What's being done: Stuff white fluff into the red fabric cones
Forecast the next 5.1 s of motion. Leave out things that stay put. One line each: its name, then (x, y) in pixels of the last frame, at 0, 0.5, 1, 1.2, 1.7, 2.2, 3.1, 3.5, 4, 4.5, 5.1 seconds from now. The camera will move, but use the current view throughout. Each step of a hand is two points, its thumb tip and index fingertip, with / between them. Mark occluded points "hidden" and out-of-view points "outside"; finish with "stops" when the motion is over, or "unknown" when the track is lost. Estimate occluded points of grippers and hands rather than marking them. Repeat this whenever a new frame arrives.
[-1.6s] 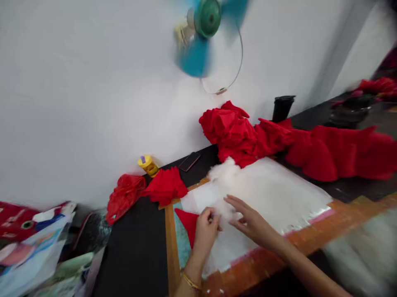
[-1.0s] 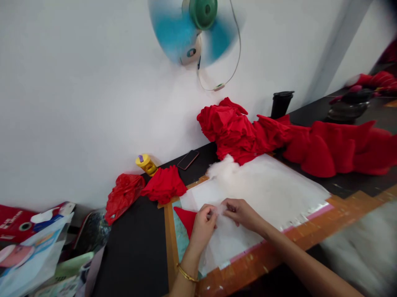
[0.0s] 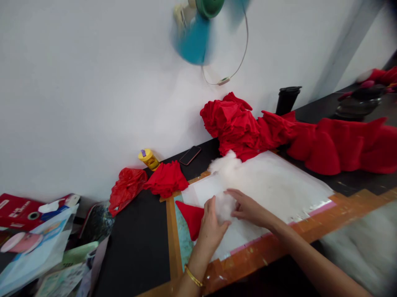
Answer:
small tuft of white fluff: (225, 206) (218, 206) (219, 206) (221, 214) (219, 209) (219, 209) (215, 219) (217, 221) (219, 226) (214, 222) (215, 223)
left hand: (227, 221)/(218, 199) (215, 206)/(215, 210) (212, 210)/(212, 215) (214, 214)/(216, 215) (213, 211)/(215, 210) (212, 209)/(210, 208) (208, 222)/(208, 212) (213, 223)/(214, 214) (189, 241)/(192, 222) (194, 215)/(196, 210) (210, 214)/(213, 208)
right hand: (232, 214)/(223, 201) (227, 213)/(219, 196) (233, 213)/(223, 197) (232, 218)/(223, 214) (225, 211)/(227, 211) (230, 210)/(230, 213) (221, 225)/(216, 198) (220, 226)/(211, 206) (225, 219)/(218, 218) (213, 216)/(206, 215) (209, 221)/(209, 226)

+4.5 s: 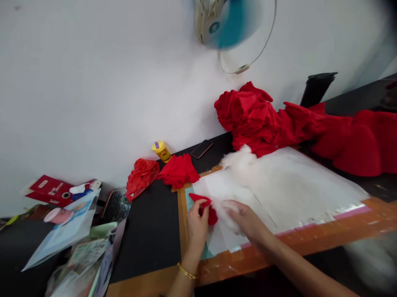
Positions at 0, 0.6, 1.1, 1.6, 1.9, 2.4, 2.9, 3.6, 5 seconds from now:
red fabric cone: (207, 208) (209, 201) (223, 196) (236, 198) (221, 214) (217, 210) (208, 206) (208, 210) (223, 203)
small tuft of white fluff: (226, 214) (227, 215) hidden hidden hidden hidden (223, 215) (215, 211) hidden
left hand: (206, 206)/(207, 202) (222, 206)/(226, 201) (237, 213)/(240, 206) (234, 220)/(235, 211) (211, 197)/(204, 189) (219, 202)/(208, 193) (210, 201)/(208, 196) (203, 199)/(214, 200) (220, 205)/(213, 193)
right hand: (225, 208)/(218, 206) (221, 213)/(220, 217) (229, 211)/(228, 215) unknown

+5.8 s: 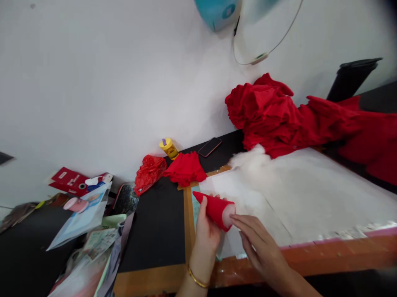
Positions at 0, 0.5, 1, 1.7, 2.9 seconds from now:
red fabric cone: (216, 209) (225, 211) stops
left hand: (207, 197)/(213, 196) (234, 214)/(223, 199) (235, 219)/(227, 205) (219, 203)/(220, 201) (221, 206)/(228, 209)
right hand: (242, 235)/(229, 219) (235, 251)/(226, 217) (238, 257)/(229, 248) (238, 241)/(226, 228) (240, 235)/(226, 227)

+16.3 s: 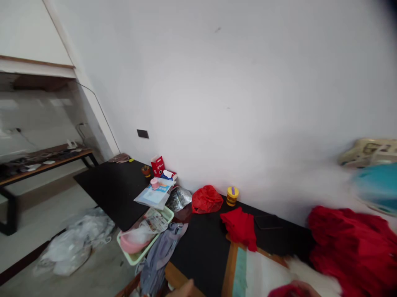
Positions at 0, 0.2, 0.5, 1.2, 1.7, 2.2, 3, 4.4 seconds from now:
red fabric cone: hidden (260, 288) (264, 277) outside (249, 287) outside outside (278, 263)
large clump of white fluff: (313, 277) (313, 277) (313, 277) (313, 277) (313, 277) (313, 277) (305, 265) (296, 286)

